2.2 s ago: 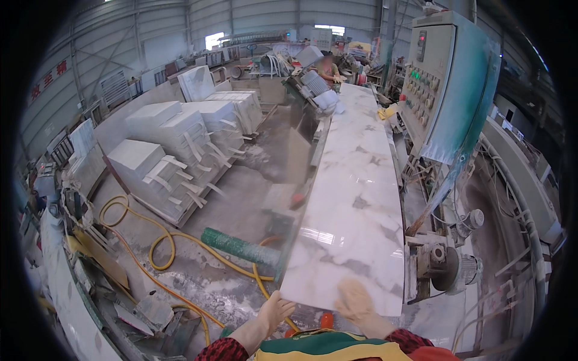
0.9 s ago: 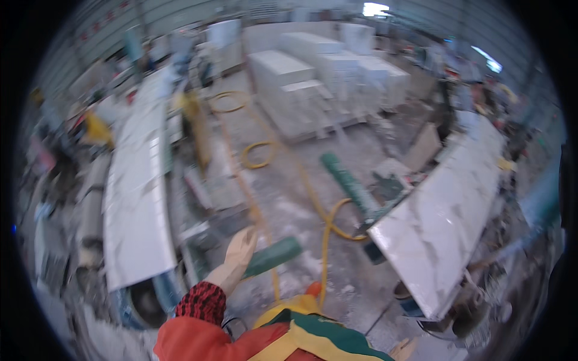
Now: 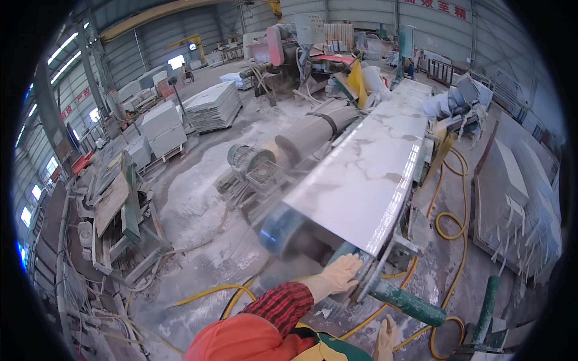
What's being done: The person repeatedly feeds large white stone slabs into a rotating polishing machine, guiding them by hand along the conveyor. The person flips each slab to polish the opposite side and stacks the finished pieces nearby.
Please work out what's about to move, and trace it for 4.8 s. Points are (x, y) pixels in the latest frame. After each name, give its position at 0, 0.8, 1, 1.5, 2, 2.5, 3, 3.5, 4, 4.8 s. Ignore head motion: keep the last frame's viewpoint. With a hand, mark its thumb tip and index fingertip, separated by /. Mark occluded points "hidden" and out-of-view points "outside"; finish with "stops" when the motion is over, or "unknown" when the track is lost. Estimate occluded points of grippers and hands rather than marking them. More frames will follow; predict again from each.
white marble slab: (348, 200) (355, 206) (356, 207) (355, 216) (354, 223) (360, 214) (355, 212) (348, 208) (349, 212) (342, 215)
left hand: (356, 281)/(360, 260) (309, 223)/(315, 210) (312, 216)/(317, 203) (316, 213)/(319, 198) (310, 217)/(314, 201) (317, 217)/(319, 202) (315, 215)/(317, 202) (316, 218)/(318, 204) (313, 218)/(315, 204) (315, 217)/(320, 202)
right hand: (385, 322)/(388, 317) (375, 263)/(387, 254) (378, 251)/(391, 241) (384, 227)/(397, 217) (396, 204)/(405, 194) (387, 231)/(400, 224) (377, 252)/(392, 245) (359, 265)/(372, 254) (357, 285)/(370, 276) (367, 259)/(377, 251)

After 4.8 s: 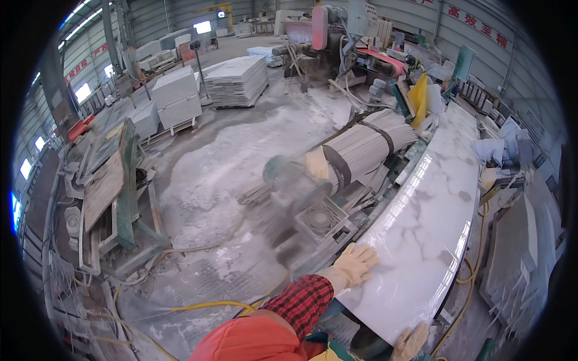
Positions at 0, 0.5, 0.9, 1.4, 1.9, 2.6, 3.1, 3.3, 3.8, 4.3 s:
white marble slab: (397, 278) (393, 284) (390, 283) (388, 282) (391, 285) (394, 283) (377, 299) (373, 306) (371, 305) (368, 310)
left hand: (368, 275)/(377, 258) (354, 279)/(363, 264) (337, 295)/(348, 282) (356, 276)/(363, 268) (350, 283)/(362, 273) (336, 286)/(349, 274) (314, 308)/(329, 294) (312, 313)/(330, 300) (361, 259)/(373, 245) (404, 258)/(415, 243)
right hand: (411, 329)/(422, 324) (406, 330)/(419, 324) (405, 333)/(421, 327) (400, 340)/(417, 335) outside/(395, 356) (370, 328)/(363, 322) (352, 348)/(348, 342) (343, 358)/(341, 352) (331, 355)/(330, 351) (326, 343)/(324, 338)

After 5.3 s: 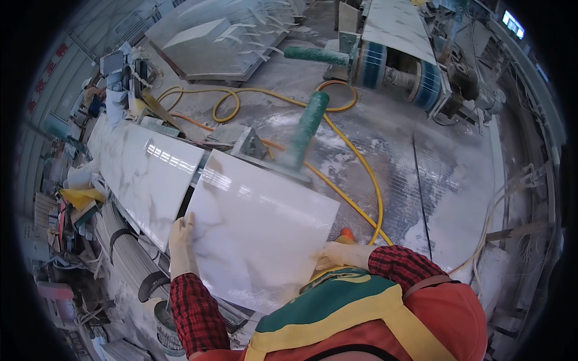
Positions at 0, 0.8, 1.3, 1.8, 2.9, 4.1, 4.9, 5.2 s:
white marble slab: (257, 230) (308, 116) (380, 109) (391, 95) (392, 80) (392, 70) (403, 67) (402, 69)
left hand: (192, 215)/(184, 221) (204, 149)/(209, 158) (312, 106)/(308, 118) (341, 77)/(337, 86) (350, 65)/(345, 75) (346, 66)/(343, 72) (404, 78)/(406, 70) (402, 79)/(403, 70)
right hand: (310, 253)/(308, 254) (380, 138)/(374, 132) (427, 103)/(425, 105) (431, 97)/(431, 105) (434, 109)/(436, 124) (427, 118)/(425, 113) (427, 117)/(420, 120) (419, 117)/(416, 120)

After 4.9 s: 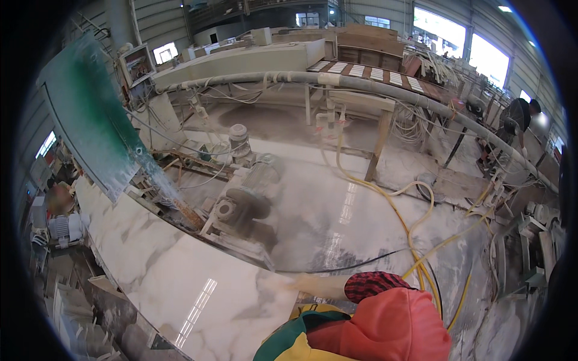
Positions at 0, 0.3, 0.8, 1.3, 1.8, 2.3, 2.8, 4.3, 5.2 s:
white marble slab: (217, 302) (218, 301) (214, 301) (213, 300) (210, 306) (215, 308) (210, 306) (207, 306) (203, 305)
left hand: (241, 314)/(224, 302) (240, 315)/(222, 303) (239, 321)/(219, 311) (240, 326)/(219, 314) (247, 356)/(223, 347) (258, 338)/(240, 322) (252, 337)/(240, 321) unknown
right hand: (289, 287)/(289, 294) (288, 297)/(284, 295) (285, 294)/(275, 294) (282, 302)/(281, 313) (275, 303)/(279, 313) (281, 299)/(283, 305) (287, 300)/(277, 302) (263, 287)/(252, 270) (265, 294)/(246, 281)

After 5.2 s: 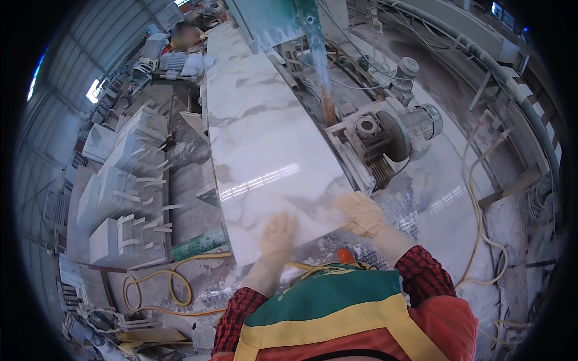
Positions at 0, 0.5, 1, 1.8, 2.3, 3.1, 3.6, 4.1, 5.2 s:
white marble slab: (282, 192) (283, 190) (279, 189) (276, 183) (279, 175) (272, 180) (275, 180) (257, 174) (257, 174)
left hand: (285, 239)/(291, 216) (286, 233)/(292, 212) (281, 231)/(288, 211) (250, 312)/(235, 301) (267, 354)/(254, 347) (316, 354)/(302, 344) outside outside outside
right hand: (342, 225)/(337, 201) (397, 235)/(399, 234) (386, 247)/(390, 247) (301, 227)/(289, 215) (247, 248)/(236, 237) (323, 211)/(310, 208) (351, 198)/(336, 196) (320, 337)/(310, 338) outside

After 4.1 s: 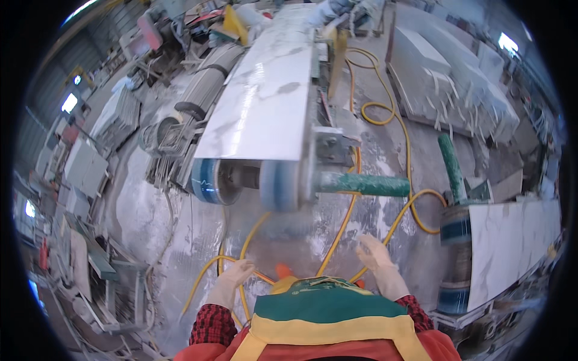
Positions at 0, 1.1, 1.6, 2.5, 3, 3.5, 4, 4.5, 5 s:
white marble slab: (257, 122) (245, 127) (249, 122) (243, 126) (242, 129) (237, 126) (243, 132) (241, 134) (240, 136)
left hand: (255, 271)/(253, 264) (202, 191)/(191, 175) (222, 153)/(218, 137) (225, 147)/(222, 135) (224, 147)/(220, 137) (224, 151)/(220, 139) (223, 152)/(219, 141) stops
right hand: (359, 250)/(359, 239) (284, 129)/(290, 115) (283, 130)/(292, 116) (299, 132)/(305, 121) (297, 134)/(304, 120) unknown

